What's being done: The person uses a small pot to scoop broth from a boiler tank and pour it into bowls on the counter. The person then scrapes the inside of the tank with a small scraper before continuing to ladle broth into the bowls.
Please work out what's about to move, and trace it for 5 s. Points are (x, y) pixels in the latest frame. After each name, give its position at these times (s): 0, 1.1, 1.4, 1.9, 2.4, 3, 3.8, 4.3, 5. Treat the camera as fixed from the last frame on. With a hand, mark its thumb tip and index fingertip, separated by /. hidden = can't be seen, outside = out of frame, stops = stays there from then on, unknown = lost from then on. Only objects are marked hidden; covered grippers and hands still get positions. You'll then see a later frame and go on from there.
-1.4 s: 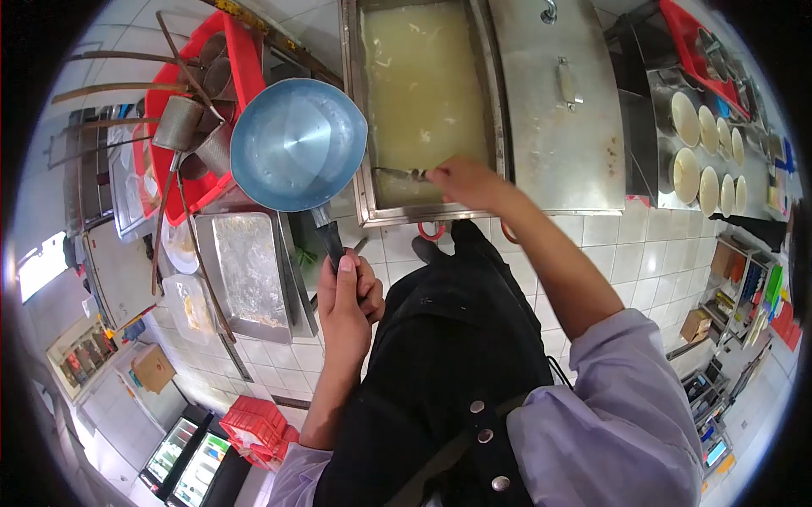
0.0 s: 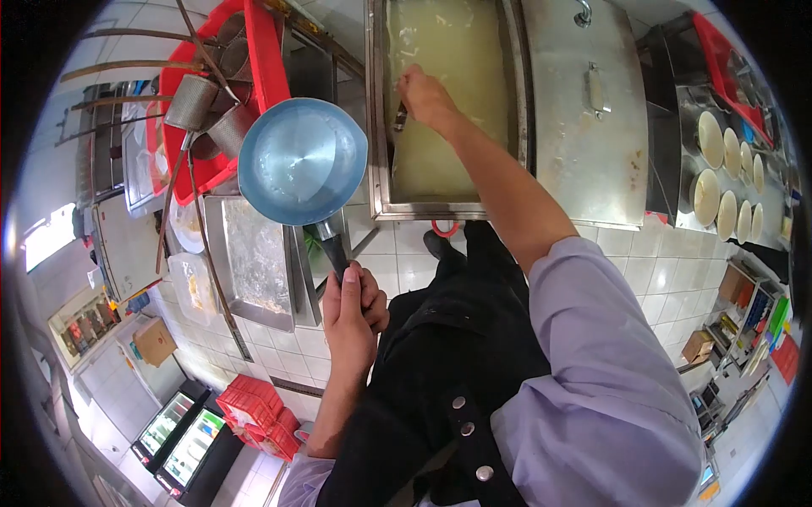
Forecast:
small blue pot with black handle: (303, 164) (324, 170) (329, 170) (318, 170) (292, 174) (341, 139) (329, 126) (348, 111) (357, 115)
small metal scraper with dark handle: (401, 117) (403, 126) (403, 128) (405, 129) (428, 111) (409, 38) outside (406, 18) (407, 16)
left hand: (351, 269)/(361, 271) (373, 282)/(385, 286) (376, 282)/(383, 293) (364, 279)/(374, 294) (345, 280)/(356, 295) (374, 249)/(382, 263) (364, 221)/(371, 236) (382, 210)/(388, 228) (396, 217)/(402, 236)
right hand: (403, 81)/(411, 80) (407, 92)/(414, 93) (406, 96)/(417, 93) (412, 99)/(421, 94) (458, 120)/(464, 115) (423, 53)/(426, 54) outside (416, 40)/(418, 31) (418, 36)/(422, 33)

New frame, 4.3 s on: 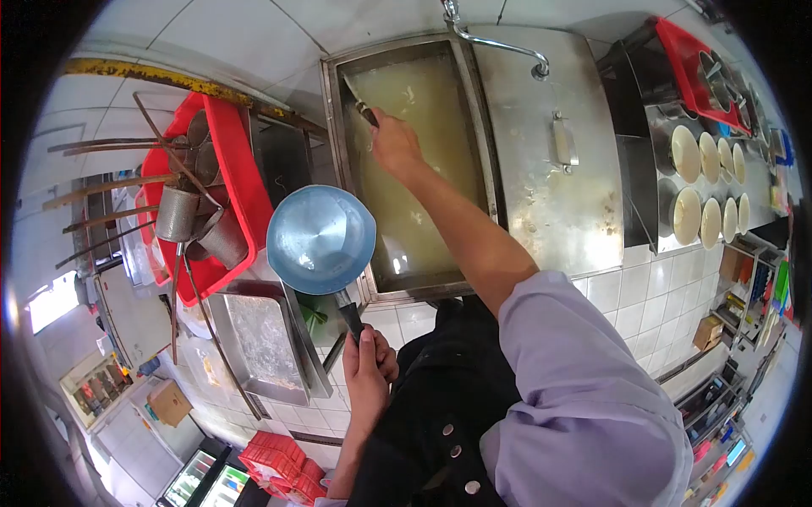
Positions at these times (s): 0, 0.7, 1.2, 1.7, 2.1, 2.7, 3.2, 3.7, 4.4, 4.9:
small blue pot with black handle: (321, 241) (329, 246) (321, 263) (311, 279) (304, 294) (290, 321) (285, 351) (311, 382) (399, 382) (517, 365)
small metal scraper with dark handle: (362, 108) (363, 104) (357, 116) (361, 129) (371, 192) (365, 169) (379, 267) (393, 289) (580, 312) (668, 279)
left hand: (366, 331)/(374, 344) (379, 336)/(386, 350) (375, 351)/(383, 363) (369, 366)/(378, 376) (369, 382)/(377, 388) (356, 402)/(366, 411) (355, 422)/(364, 425) (364, 436)/(372, 444) (435, 414)/(443, 416) (528, 397)/(533, 397)
right hand: (375, 132)/(376, 119) (377, 125)/(380, 119) (368, 135)/(372, 128) (377, 143)/(380, 135) (386, 211)/(391, 205) (383, 188)/(384, 181) (399, 285)/(404, 274) (403, 298)/(409, 287) (596, 329)/(595, 310) (672, 286)/(662, 274)

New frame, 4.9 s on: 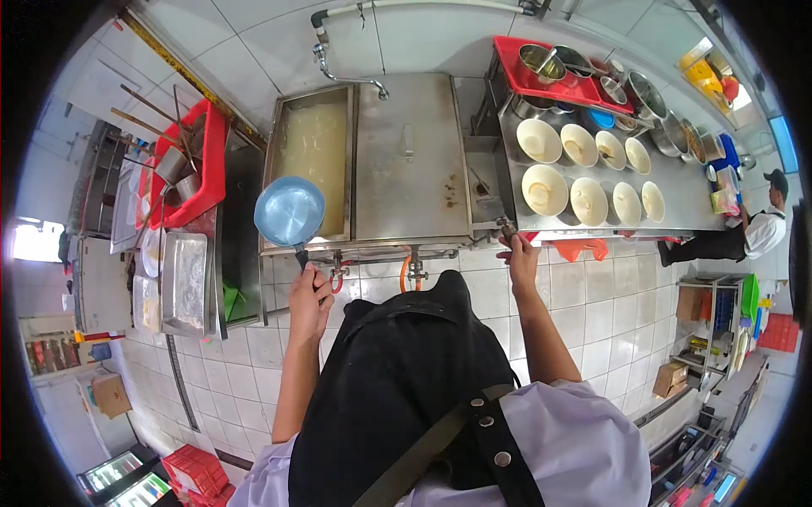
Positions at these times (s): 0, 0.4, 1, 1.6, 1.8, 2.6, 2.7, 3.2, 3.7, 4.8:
small blue pot with black handle: (289, 213) (295, 212) (285, 219) (278, 220) (278, 188) (301, 171) (297, 175) (297, 185) (307, 155) (457, 132)
small metal scraper with dark handle: (505, 228) (491, 223) (496, 220) (494, 215) stops
left hand: (310, 264)/(317, 270) (316, 264)/(321, 272) (309, 269)/(315, 275) (295, 267)/(303, 272) (274, 227)/(273, 231) (291, 194)/(292, 190) (287, 203)/(288, 200) (291, 211)/(295, 226) (296, 195)/(299, 214) (439, 157)/(426, 161)
right hand: (516, 237)/(508, 232) (501, 221)/(491, 222) (498, 215)/(496, 218) (495, 227)/(506, 226) (494, 259)/(504, 252) (419, 409)/(417, 409) (415, 405)/(415, 405) (434, 383)/(434, 382) (439, 396)/(439, 395) (440, 423)/(438, 422)

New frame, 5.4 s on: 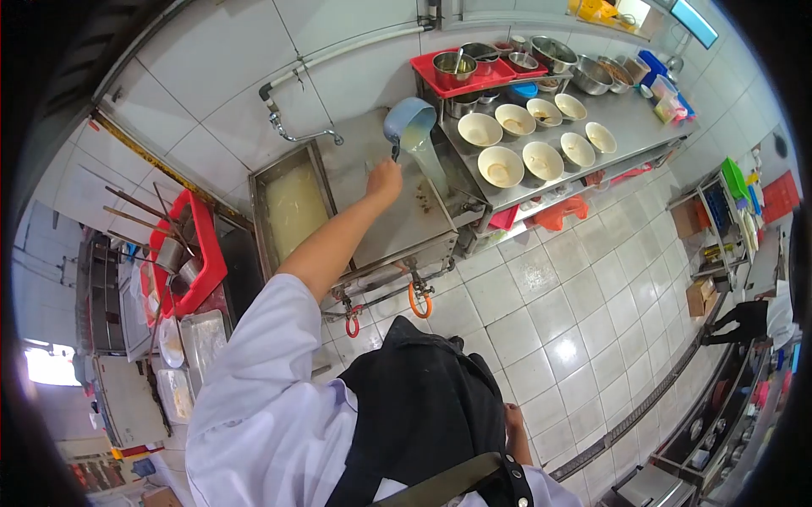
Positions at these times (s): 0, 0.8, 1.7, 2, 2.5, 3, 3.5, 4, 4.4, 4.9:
small blue pot with black handle: (409, 123) (272, 219) (249, 255) (258, 249) (266, 243) (292, 233) (303, 253) (291, 241) (306, 203) (416, 154)
chrome swivel faucet: (303, 138) (303, 138) (280, 155) stops
left hand: (401, 165)/(392, 168) (291, 267)/(294, 274) (266, 300)/(271, 305) (271, 296)/(276, 302) (270, 286)/(271, 288) (288, 262)/(286, 263) (300, 275)/(302, 282) (294, 271)/(305, 283) (306, 239)/(314, 257) (400, 182)/(397, 198)
right hand: (503, 402)/(501, 403) (454, 316)/(461, 324) (265, 172)/(279, 176) (270, 128)/(286, 131) (308, 107)/(308, 103) (441, 291)/(443, 295) (496, 370)/(496, 370) (506, 347)/(503, 349) (508, 364)/(503, 366) (519, 391)/(515, 392)

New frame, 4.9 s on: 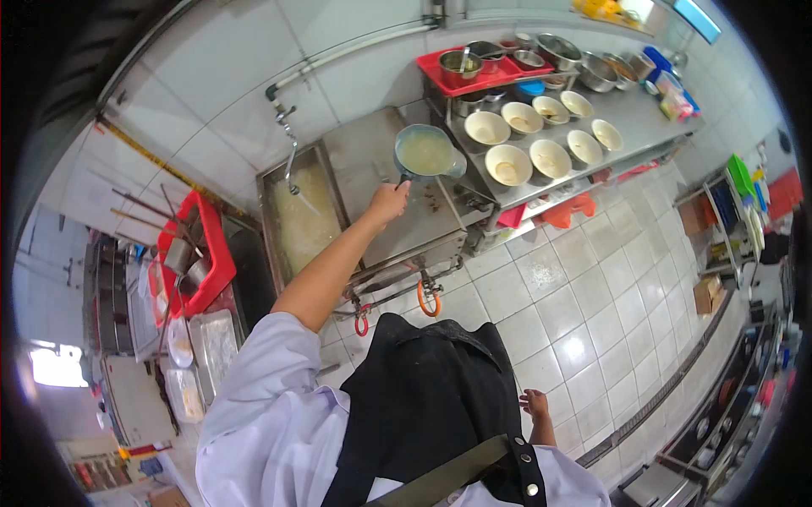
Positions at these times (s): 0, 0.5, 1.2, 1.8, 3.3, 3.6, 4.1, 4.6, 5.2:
small blue pot with black handle: (424, 153) (425, 145) (407, 132) (279, 226) (315, 254) (306, 245) (375, 176) (415, 143) (419, 116)
left hand: (409, 182)/(406, 198) (416, 171)/(405, 175) (378, 187)/(369, 185) (262, 250)/(259, 252) (306, 277)/(310, 293) (300, 277)/(307, 294) (361, 215)/(361, 234) (403, 169)/(397, 185) (398, 150)/(388, 158)
right hand: (527, 389)/(523, 390) (516, 417)/(512, 417) (514, 392)/(509, 393) (472, 381)/(471, 381) (484, 382)/(483, 382) (488, 389)/(486, 389) (503, 307)/(502, 309) (520, 218)/(520, 219) (535, 229)/(532, 231)

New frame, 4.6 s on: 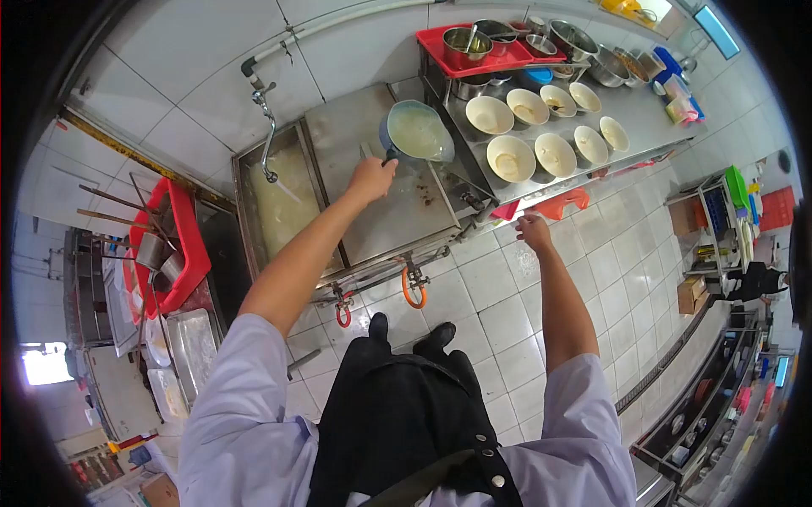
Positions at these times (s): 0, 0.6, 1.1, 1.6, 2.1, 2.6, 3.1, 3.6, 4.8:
small blue pot with black handle: (412, 132) (419, 101) (439, 102) (345, 172) (264, 265) (239, 269) (233, 283) stops
thin long-handled metal skimmer: (468, 184) (468, 184) (468, 184) (467, 184) (470, 176) (259, 185) (242, 171) (314, 252) (298, 250)
left hand: (397, 162)/(389, 180) (392, 139)/(379, 146) (397, 154)/(391, 153) (344, 253)/(336, 255) (288, 326)/(291, 326) (258, 326)/(263, 324) (249, 334)/(255, 330) (244, 337)/(252, 337) (247, 337)/(255, 341)
right hand: (519, 218)/(518, 218) (534, 230)/(530, 231) (506, 202)/(512, 204) (496, 196)/(498, 194) (491, 209)/(495, 206) (244, 210)/(245, 212) (228, 191)/(229, 192) (302, 247)/(316, 250) (288, 282)/(298, 284)

